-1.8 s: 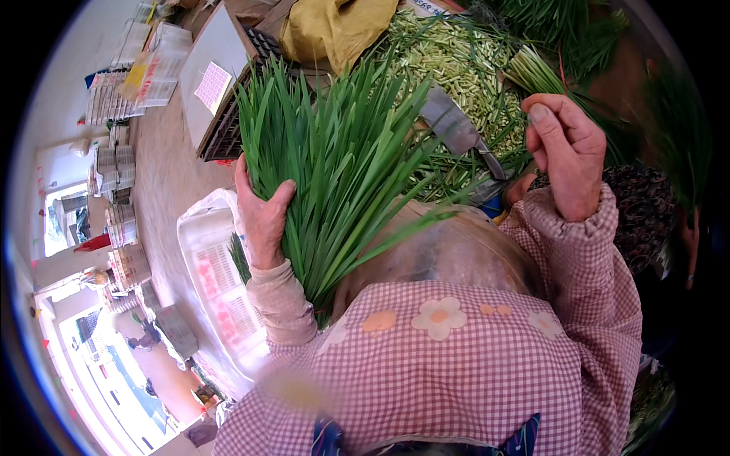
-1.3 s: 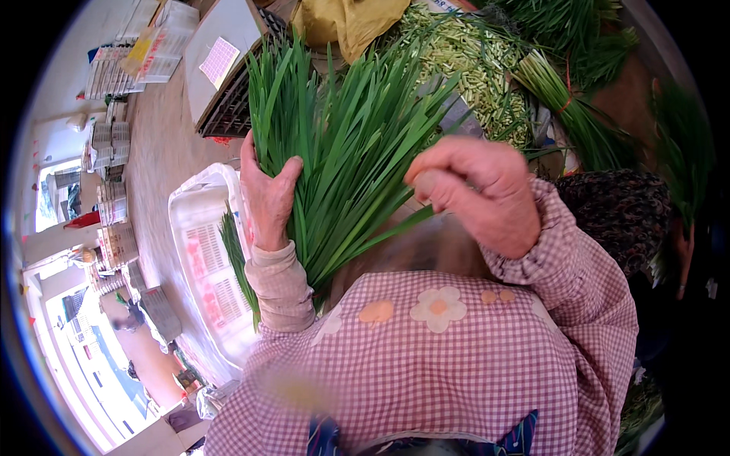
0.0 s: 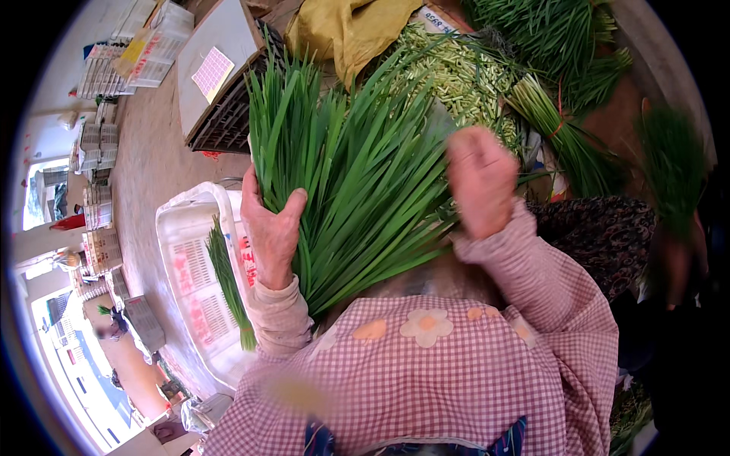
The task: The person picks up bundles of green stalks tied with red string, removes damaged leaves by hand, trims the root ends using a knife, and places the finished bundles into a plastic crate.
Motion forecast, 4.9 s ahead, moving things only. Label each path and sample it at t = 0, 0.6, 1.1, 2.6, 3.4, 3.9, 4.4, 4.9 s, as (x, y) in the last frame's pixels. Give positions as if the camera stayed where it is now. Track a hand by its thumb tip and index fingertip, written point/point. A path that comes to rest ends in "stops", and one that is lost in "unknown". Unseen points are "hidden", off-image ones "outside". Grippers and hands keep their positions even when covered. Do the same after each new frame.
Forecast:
bundle of green chives tied with red string: (336, 199) (337, 200) (341, 206) (350, 204) (352, 204) (334, 190) (355, 205) (338, 207)
left hand: (297, 191)/(271, 157) (298, 191)/(276, 160) (300, 196)/(275, 165) (310, 195)/(282, 160) (307, 195)/(279, 161) (310, 194)/(286, 160) (318, 200)/(297, 168) (313, 195)/(310, 170)
right hand: (455, 142)/(456, 146) (410, 133)/(422, 135) (548, 88)/(534, 80) (420, 136)/(431, 137) (470, 163)/(476, 167) (370, 215)/(345, 184) (462, 160)/(449, 142) (367, 201)/(354, 180)

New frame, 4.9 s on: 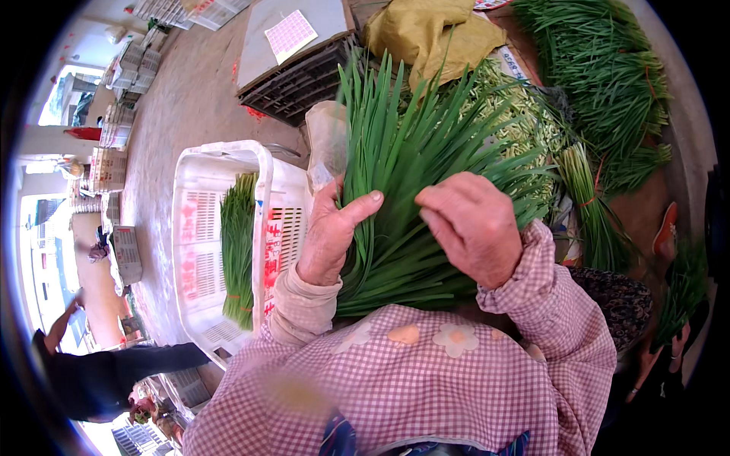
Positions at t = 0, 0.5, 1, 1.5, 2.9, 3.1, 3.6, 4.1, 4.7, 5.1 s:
bundle of green chives tied with red string: (399, 217) (395, 256) (380, 193) (397, 208) (419, 209) (419, 211) (413, 213) (411, 217) (390, 224) (366, 186)
left hand: (375, 198)/(375, 172) (314, 295)/(302, 227) (300, 234)/(305, 177) (328, 223)/(371, 176) (338, 230)/(361, 186) (347, 227)/(366, 191) (341, 229)/(364, 195) (352, 230)/(368, 204) (344, 237)/(370, 222) (352, 304)/(351, 282)
right hand: (432, 220)/(430, 199) (480, 205)/(445, 212) (482, 181)/(458, 178) (611, 163)/(608, 145) (570, 191)/(564, 190) (562, 201)/(563, 191) (558, 202)/(558, 195) (512, 218)/(517, 211) (543, 201)/(551, 178) (420, 245)/(420, 183)

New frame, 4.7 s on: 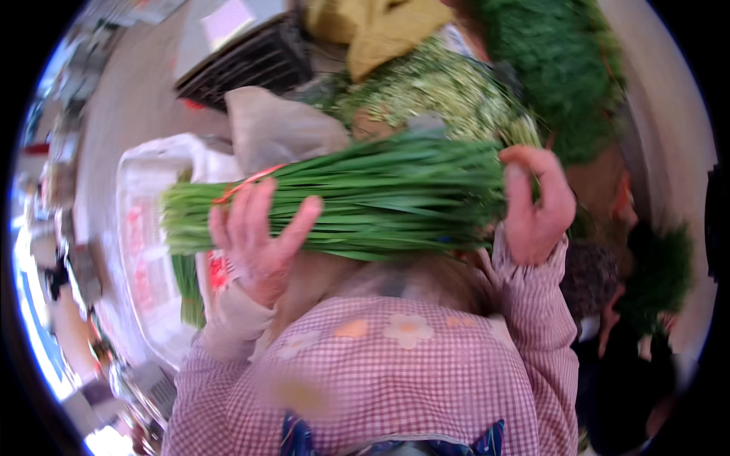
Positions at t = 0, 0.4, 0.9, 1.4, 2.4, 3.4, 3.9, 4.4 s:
bundle of green chives tied with red string: (342, 203) (314, 163) (265, 164) (252, 142) (206, 270) (176, 211) stops
left hand: (293, 219)/(321, 201) (306, 291)/(303, 269) (233, 234)/(266, 113) (266, 156)/(244, 123) (152, 350)/(152, 353) (188, 320)/(185, 323) (178, 294)/(174, 291) (201, 172)/(196, 153)
right hand: (509, 178)/(519, 155) (375, 225)/(374, 158) (360, 247)/(351, 167) (329, 222)/(325, 122) (216, 257)/(201, 264) (174, 151)/(160, 152) (621, 129)/(621, 118) (555, 221)/(567, 214)

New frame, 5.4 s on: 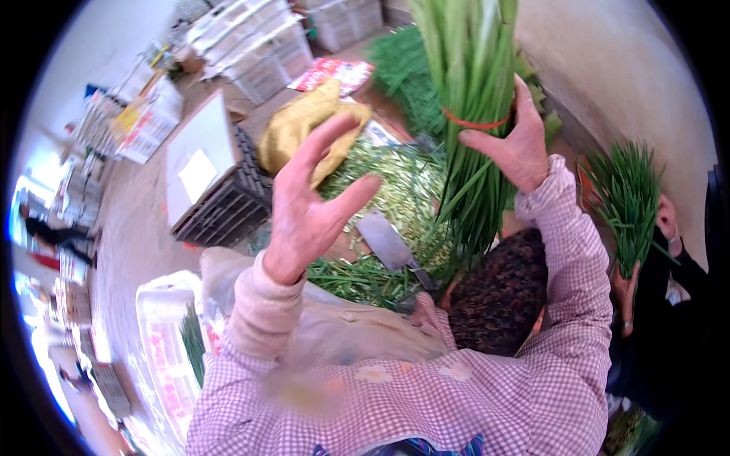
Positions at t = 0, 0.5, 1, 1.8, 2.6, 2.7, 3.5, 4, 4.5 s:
bundle of green chives with long-tailed red string: (477, 125) (225, 284) (251, 311) (264, 287) (242, 340) (246, 342) (212, 239) (313, 261) (294, 247)
left hand: (374, 193)/(343, 129) (195, 309)/(203, 248) (239, 390)/(236, 362) (230, 277)/(224, 262) (270, 414)/(257, 394) (267, 388)/(242, 360) (200, 256)/(206, 222) (316, 262)/(323, 239) (292, 239)/(304, 225)
right hand: (461, 138)/(493, 73) (250, 272)/(249, 253) (287, 304)/(266, 292) (332, 317)/(317, 302) (284, 346)/(243, 300) (291, 347)/(252, 296) (226, 249)/(227, 214) (331, 260)/(328, 243) (325, 276)/(319, 255)

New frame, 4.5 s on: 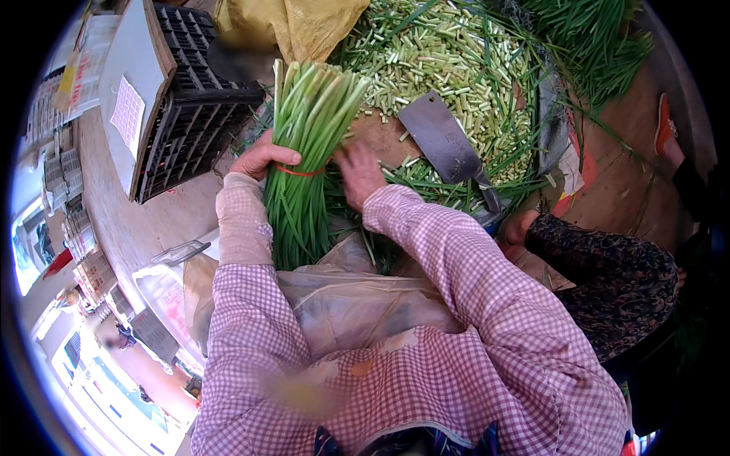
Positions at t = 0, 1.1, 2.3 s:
bundle of green chives with long-tailed red string: (302, 165) (363, 149) (375, 154)
steel cleaver: (444, 141) (448, 146) (402, 138)
left hand: (297, 161)/(311, 123) (391, 161)/(362, 102) (399, 158)/(364, 129)
right hand: (351, 182)/(338, 152) (467, 179)/(460, 169) (442, 182)/(445, 176)

